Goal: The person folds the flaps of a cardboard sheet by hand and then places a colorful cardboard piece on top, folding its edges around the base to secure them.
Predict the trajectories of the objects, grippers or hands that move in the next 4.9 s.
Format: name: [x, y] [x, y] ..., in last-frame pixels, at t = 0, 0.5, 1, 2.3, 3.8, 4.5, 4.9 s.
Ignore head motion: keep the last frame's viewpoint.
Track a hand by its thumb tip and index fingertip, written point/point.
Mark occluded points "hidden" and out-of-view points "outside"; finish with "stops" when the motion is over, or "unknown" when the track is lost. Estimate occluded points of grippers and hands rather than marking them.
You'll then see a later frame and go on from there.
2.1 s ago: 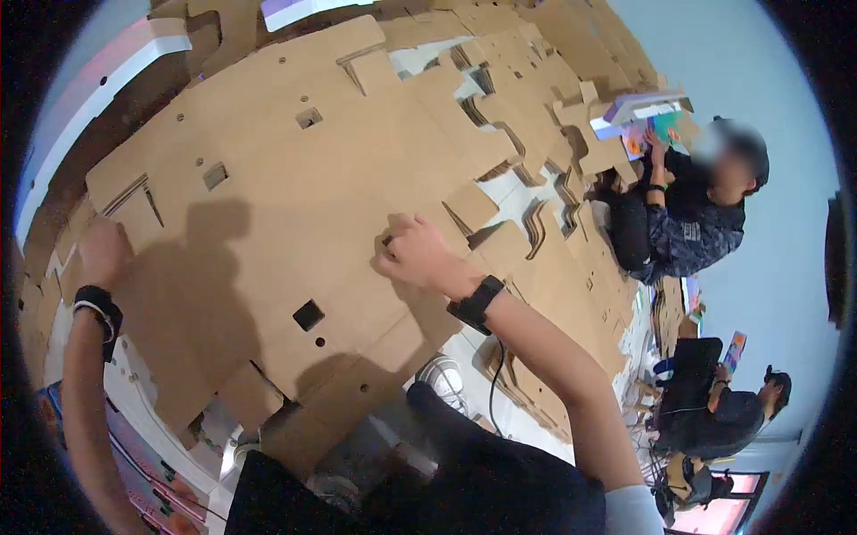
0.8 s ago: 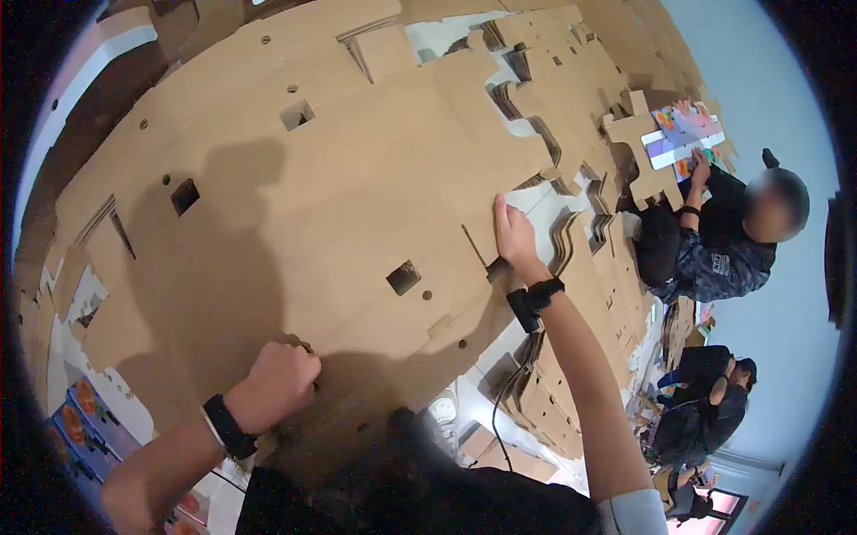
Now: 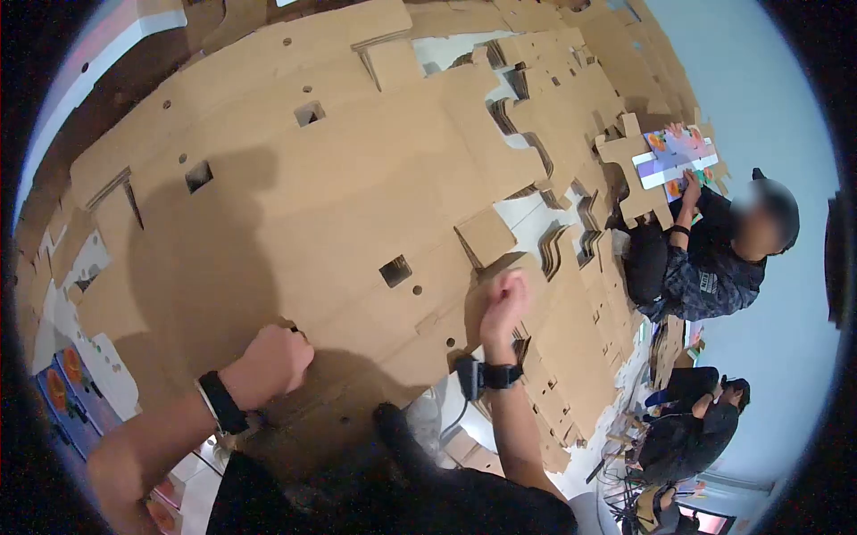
left hand: [297, 370]/[292, 362] [302, 366]/[295, 359] [300, 367]/[294, 360] [291, 365]/[274, 362] [294, 366]/[277, 360] [295, 363]/[280, 357] [294, 369]/[275, 365]
right hand: [509, 278]/[503, 287] [505, 282]/[502, 297] [438, 369]/[442, 385] [329, 436]/[335, 435] [469, 311]/[467, 324] [425, 384]/[429, 393] [364, 413]/[370, 415]

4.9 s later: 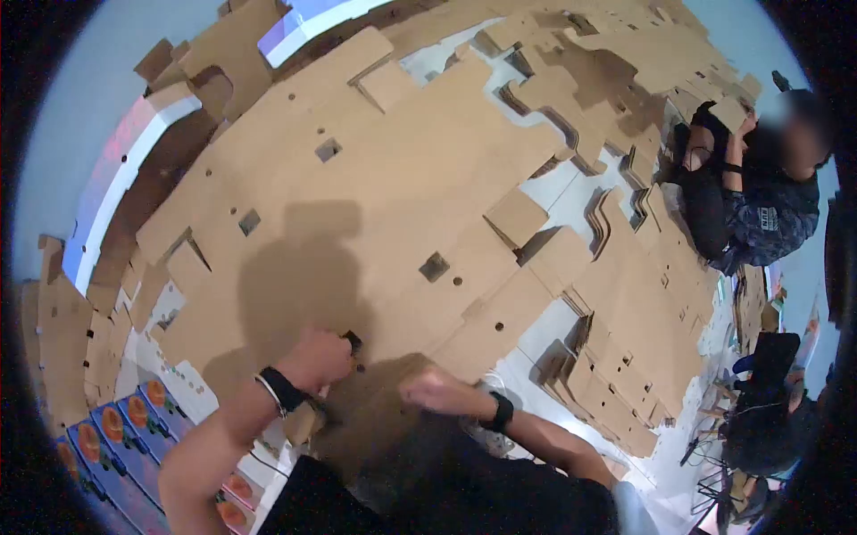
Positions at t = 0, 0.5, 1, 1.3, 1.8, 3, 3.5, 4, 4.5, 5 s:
right hand: [407, 396]/[413, 399] [373, 447]/[371, 447] [375, 416]/[366, 416] [388, 399]/[398, 399] [475, 307]/[481, 324] [554, 237]/[550, 247] [567, 227]/[568, 245] [555, 218]/[547, 241] [556, 216]/[545, 237] [562, 200]/[557, 205]

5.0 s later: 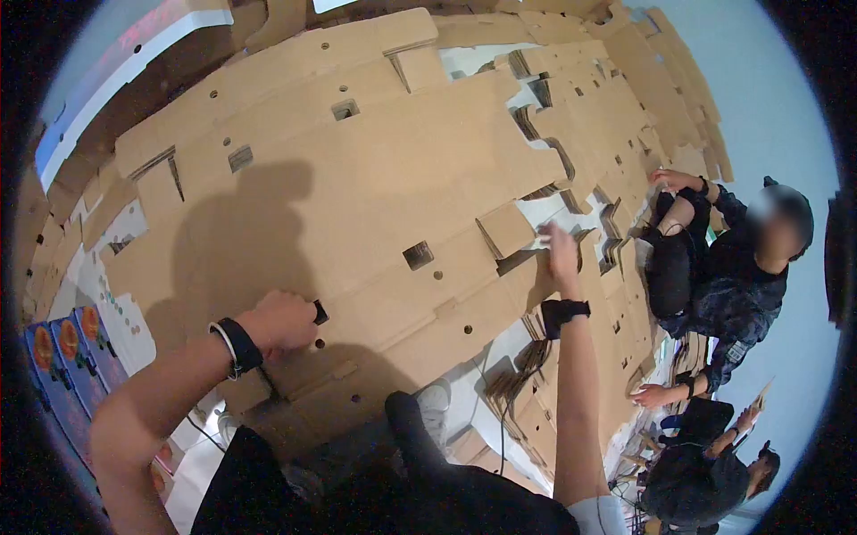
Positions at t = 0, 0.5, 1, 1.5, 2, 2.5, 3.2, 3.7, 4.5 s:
left hand: [307, 334]/[290, 331] [304, 325]/[290, 335] [315, 331]/[299, 326] [307, 332]/[295, 332] [309, 334]/[296, 331] [311, 329]/[298, 328] [305, 331]/[296, 326] [249, 174]/[243, 168] [248, 166]/[244, 170]
right hand: [551, 227]/[542, 231] [515, 189]/[495, 203] [515, 189]/[513, 214] [559, 168]/[550, 184] [563, 171]/[537, 173] [556, 171]/[536, 176] [369, 79]/[376, 77] [347, 138]/[346, 114] [326, 129]/[343, 128]

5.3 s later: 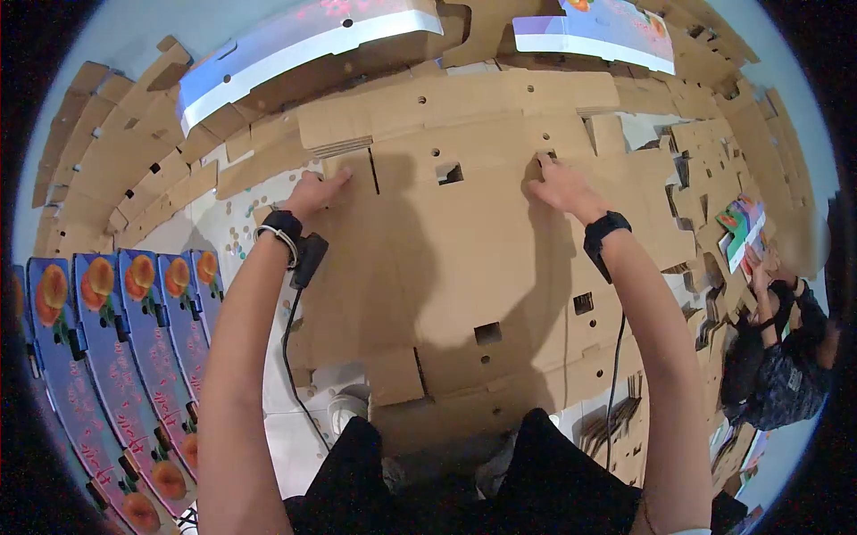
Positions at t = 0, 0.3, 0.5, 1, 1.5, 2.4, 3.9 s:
left hand: [347, 171]/[324, 174] [361, 162]/[356, 179] [355, 162]/[357, 176] [348, 158]/[351, 165] [321, 126]/[333, 140] [327, 118]/[333, 126] [376, 112]/[363, 91]
right hand: [533, 184]/[546, 163] [528, 167]/[541, 164] [531, 165]/[540, 172] [529, 162]/[537, 169] [529, 160]/[541, 171] [530, 154]/[541, 167] [508, 77]/[518, 58]

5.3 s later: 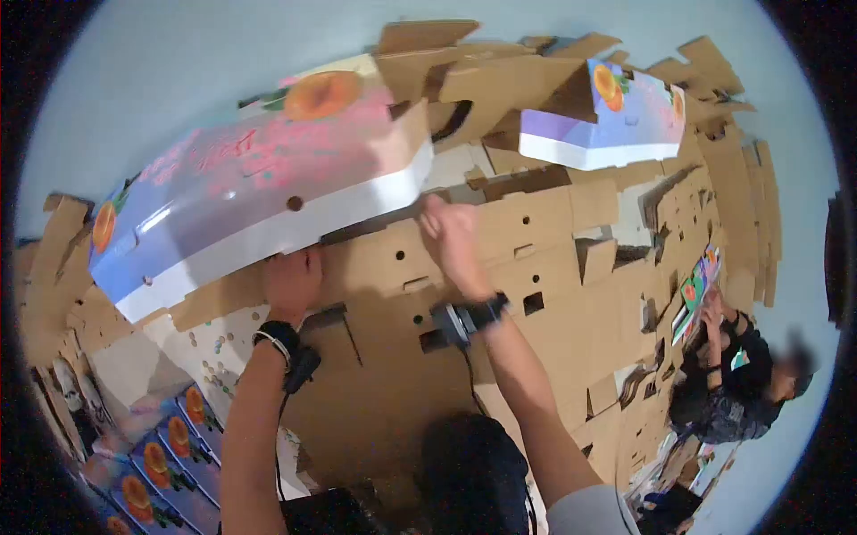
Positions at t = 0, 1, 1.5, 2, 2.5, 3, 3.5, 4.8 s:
stack of brown die-cut cardboard sheets: [493, 381] [474, 389] [473, 388] [468, 387] [467, 385] [474, 369] [481, 352] [498, 377]
left hand: [314, 250]/[305, 251] [294, 249]/[284, 254] [297, 246]/[287, 260] [292, 251]/[277, 256] [296, 254]/[283, 256] [296, 239]/[286, 233] [274, 289]/[266, 259] [397, 428]/[438, 373]
right hand: [428, 203]/[449, 233] [633, 183]/[631, 212] [610, 181]/[604, 200] [618, 238]/[612, 261] [634, 283]/[623, 305] [605, 281]/[598, 300] [621, 386]/[622, 378] [620, 432]/[610, 444]

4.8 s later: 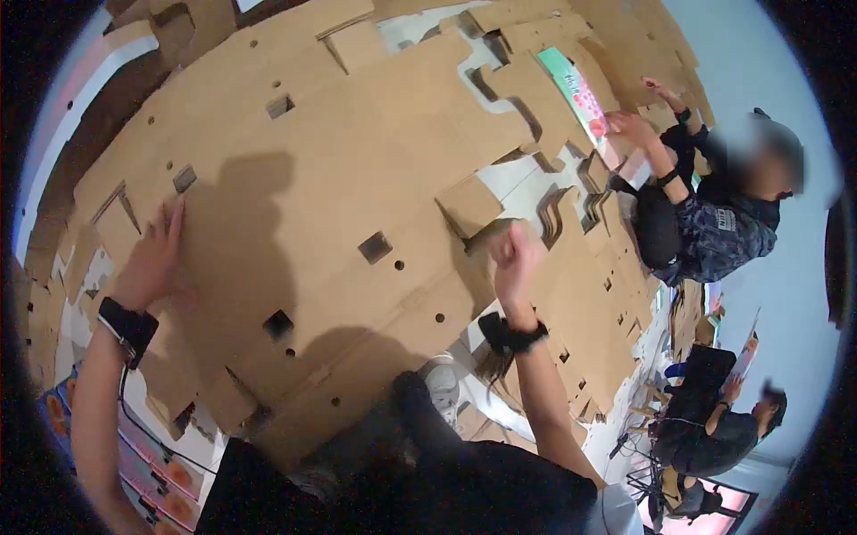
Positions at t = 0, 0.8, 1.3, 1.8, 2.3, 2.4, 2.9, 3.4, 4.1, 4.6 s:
stack of brown die-cut cardboard sheets: [279, 207] [273, 208] [265, 219] [269, 211] [270, 211] [269, 211] [269, 215] [271, 210] stops
left hand: [180, 299]/[177, 201] [186, 292]/[176, 197] [177, 283]/[174, 196] [249, 407]/[233, 379] [245, 404]/[230, 380] [249, 404]/[234, 376] [284, 331]/[276, 325] [287, 361]/[264, 347] [273, 369]/[267, 346] [281, 361]/[272, 345]
right hand: [512, 231]/[514, 263] [357, 485]/[374, 466] [320, 388]/[343, 394] [321, 419]/[344, 425] [303, 429]/[329, 427] [305, 432]/[329, 430] [413, 301]/[403, 281] [355, 274]/[391, 263] [333, 270]/[374, 253] [330, 279]/[372, 267]

